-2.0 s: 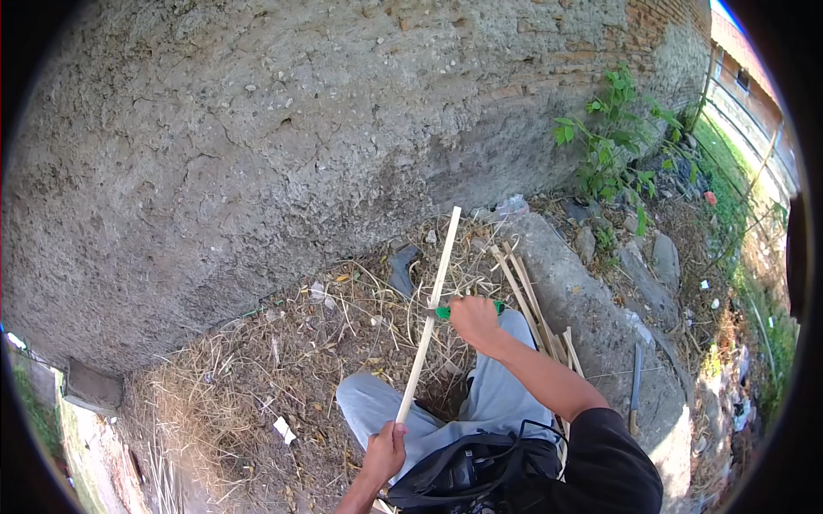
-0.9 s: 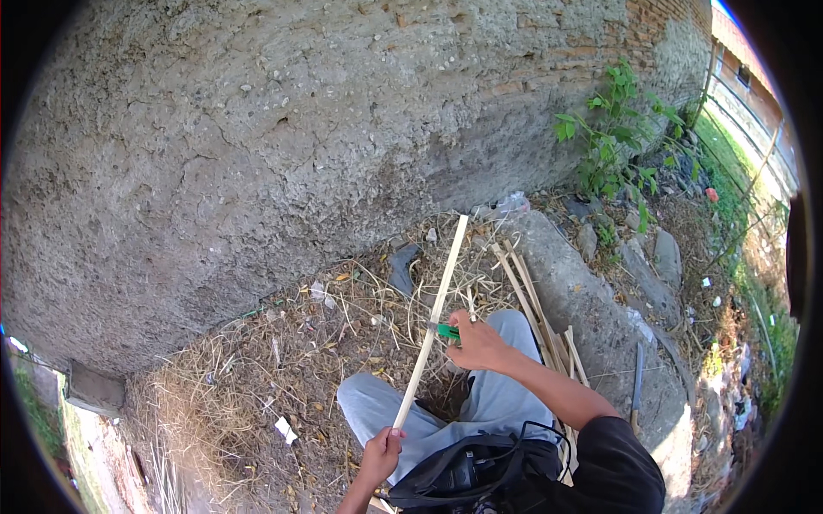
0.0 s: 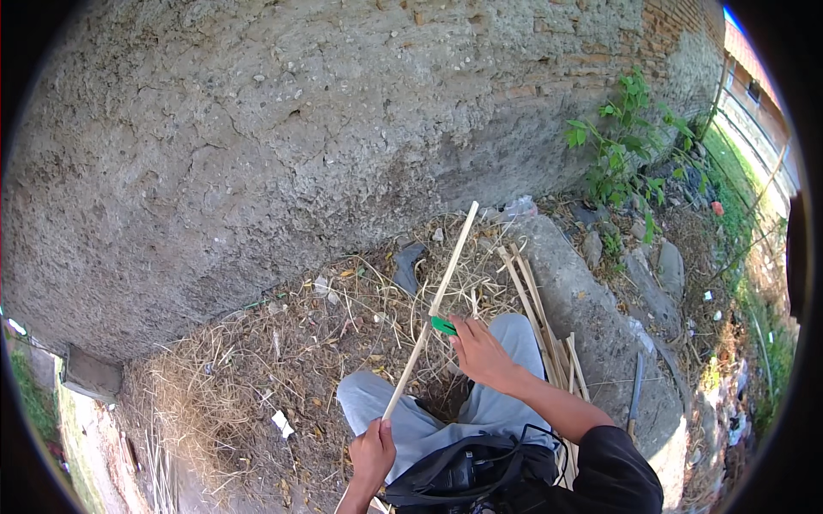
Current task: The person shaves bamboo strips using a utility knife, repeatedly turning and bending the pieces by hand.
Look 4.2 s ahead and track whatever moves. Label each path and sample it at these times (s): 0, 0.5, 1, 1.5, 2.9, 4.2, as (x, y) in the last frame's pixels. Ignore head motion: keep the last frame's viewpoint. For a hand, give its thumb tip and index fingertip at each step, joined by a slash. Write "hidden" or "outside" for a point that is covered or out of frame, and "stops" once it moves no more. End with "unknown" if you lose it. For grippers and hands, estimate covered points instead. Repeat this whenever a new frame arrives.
pale shaved bamboo strip: (419, 346) (414, 345) (403, 336) (409, 339) (412, 343) (413, 352)
green utility knife: (445, 326) (432, 339) (410, 372) (426, 328) (427, 333) (441, 318)
left hand: (387, 424)/(384, 424) (390, 422)/(384, 422) (384, 417)/(380, 422) (388, 415)/(385, 421) (399, 409)/(399, 418) (390, 419)/(386, 426)
right hand: (452, 339)/(455, 316) (439, 354)/(438, 331) (425, 368)/(427, 350) (435, 340)/(442, 323) (451, 320)/(455, 319) (455, 305)/(457, 305)

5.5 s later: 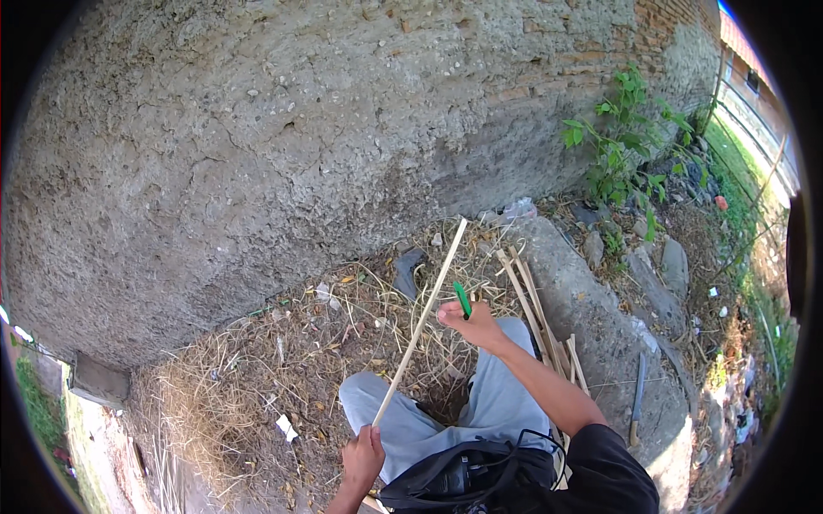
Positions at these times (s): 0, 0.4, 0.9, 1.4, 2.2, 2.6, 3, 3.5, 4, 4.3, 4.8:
pale shaved bamboo strip: (410, 350) (413, 360) (424, 367) (429, 383) (419, 383) (423, 366) (425, 370) (413, 366) (398, 347) (395, 358) (411, 357)
green utility knife: (463, 301) (461, 304) (492, 298) (500, 312) (469, 302) (467, 302) (462, 305) (549, 252) (451, 302) (454, 300) (462, 304)
left hand: (376, 431)/(371, 434) (377, 432)/(371, 427) (388, 435)/(387, 429) (391, 451)/(393, 446) (385, 456)/(393, 462) (397, 443)/(406, 448) (422, 394)/(413, 379) (414, 384)/(420, 393) (391, 355)/(406, 361) (393, 369)/(408, 374) (405, 362)/(419, 375)
right hand: (441, 314)/(445, 316) (439, 319)/(435, 316) (458, 307)/(458, 312) (466, 324)/(468, 330) (451, 319)/(453, 328) (446, 315)/(446, 323) (447, 319)/(445, 327) (523, 251)/(518, 257) (453, 318)/(462, 312) (454, 309)/(460, 307) (454, 309)/(461, 311)

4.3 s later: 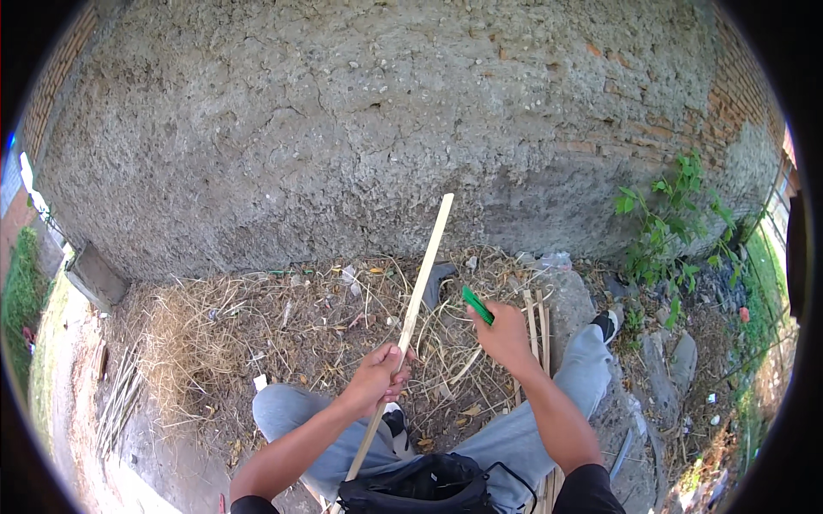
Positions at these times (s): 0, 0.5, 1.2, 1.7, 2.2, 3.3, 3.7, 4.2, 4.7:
pale shaved bamboo strip: (405, 339) (421, 344) (427, 346) (423, 349) (424, 350) (422, 345) (422, 343) (427, 351) (426, 361)
green utility knife: (478, 307) (485, 311) (452, 334) (448, 336) (453, 337) (443, 334) (449, 333) (465, 322) (490, 301)
left hand: (399, 349)/(412, 360) (413, 347)/(422, 364) (422, 345)/(424, 364) (418, 349)/(419, 368) (424, 348)/(420, 370) (418, 345)/(418, 364) (418, 343)/(421, 365) (426, 350)/(417, 368) (424, 362)/(413, 380)
right hand: (476, 315)/(481, 316) (477, 312)/(481, 319) (458, 336)/(460, 333) (452, 337)/(464, 341) (454, 340)/(461, 337) (451, 341)/(448, 332) (454, 337)/(456, 330) (470, 330)/(475, 328) (491, 312)/(499, 314)

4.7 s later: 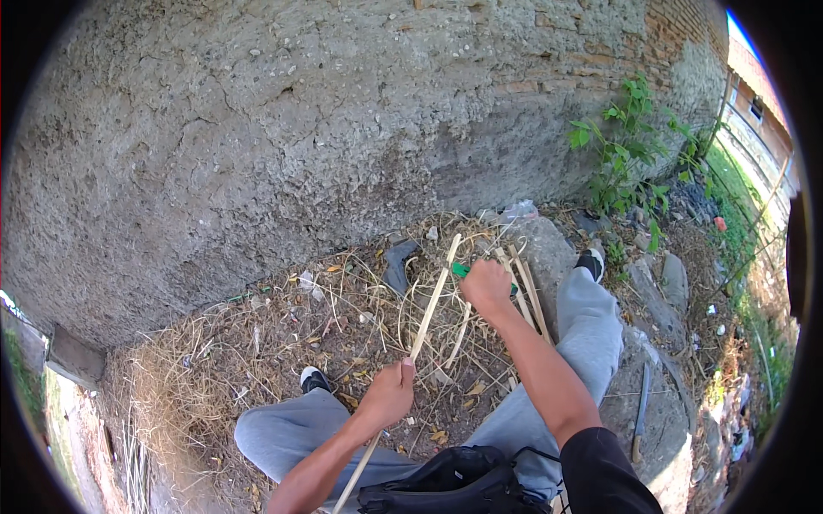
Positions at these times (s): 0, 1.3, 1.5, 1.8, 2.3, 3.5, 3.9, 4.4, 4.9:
pale shaved bamboo strip: (413, 357) (413, 371) (407, 369) (421, 399) (387, 364) (402, 361) (409, 394) (386, 357) (400, 354)
green utility knife: (464, 271) (444, 316) (439, 316) (492, 275) (419, 319) (436, 297) (490, 267) (417, 330) (419, 341)
left hand: (410, 360)/(404, 382) (416, 389)/(409, 385) (409, 386)/(404, 384) (420, 423)/(413, 420) (406, 372)/(393, 386) (401, 366)/(404, 387) (398, 399)/(396, 420) (384, 362)/(388, 382) (395, 358)/(397, 381)
right hand: (469, 282)/(478, 282) (450, 320)/(458, 319) (450, 318)/(454, 318) (495, 286)/(500, 286) (424, 326)/(434, 323) (436, 314)/(444, 307) (489, 278)/(493, 278) (426, 335)/(434, 334) (427, 348)/(433, 343)

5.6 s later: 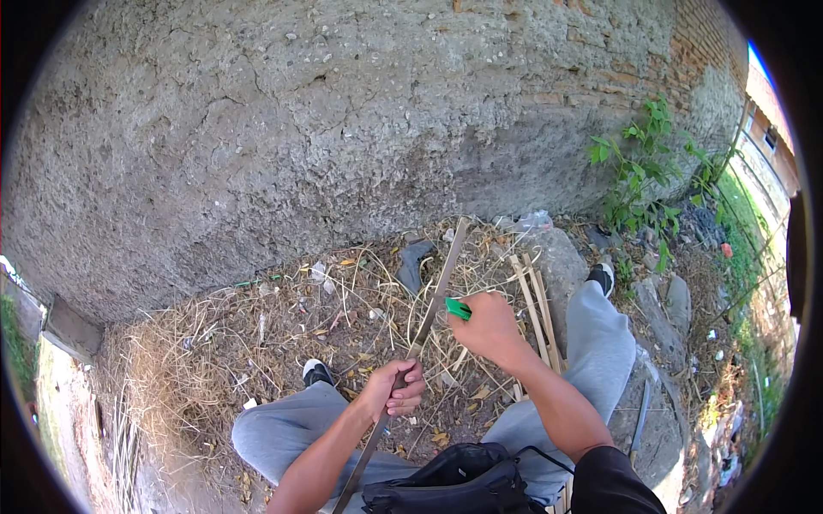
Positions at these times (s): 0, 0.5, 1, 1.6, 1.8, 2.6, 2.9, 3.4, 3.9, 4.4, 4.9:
pale shaved bamboo strip: (413, 353) (409, 351) (411, 348) (415, 347) (410, 355) (299, 365) (174, 447) (253, 496) stops
green utility knife: (459, 310) (501, 279) (487, 284) (467, 298) (464, 296) (490, 278) (654, 258) (615, 402) hidden hidden hidden
left hand: (412, 357)/(407, 381) (400, 357)/(393, 382) (402, 347)/(414, 366) (414, 349)/(422, 370) (404, 344)/(421, 366) (298, 455)/(290, 437) (208, 491)/(194, 481) (279, 507)/(265, 501) (348, 506)/(340, 502) (359, 513)/(355, 512) (365, 513)/(361, 512)
right hand: (452, 316)/(464, 319) (486, 278)/(501, 295) (475, 287)/(491, 298) (471, 303)/(477, 299) (452, 306)/(467, 308) (459, 289)/(460, 293) (613, 248)/(605, 254) (610, 407)/(617, 411) (582, 434)/(590, 429) (579, 443)/(584, 435) (577, 442)/(583, 433)

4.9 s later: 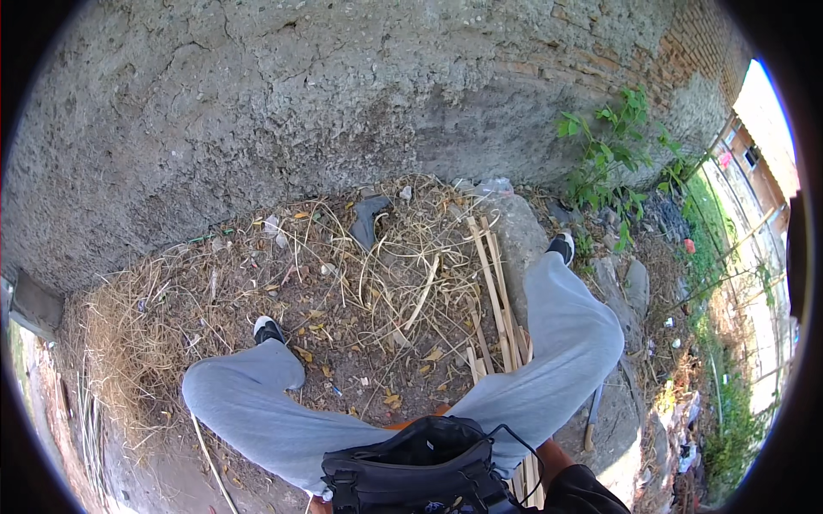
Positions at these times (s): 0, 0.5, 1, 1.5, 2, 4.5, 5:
left hand: (321, 481)/(317, 479) (322, 481)/(319, 479) (323, 483)/(321, 481) (322, 483)/(320, 481) (321, 484)/(320, 482) (223, 289)/(214, 272) (199, 179)/(222, 170)
right hand: (532, 411)/(537, 403) (530, 410)/(535, 402) (535, 416)/(533, 406) (525, 425)/(531, 418) (527, 411)/(531, 408) unknown

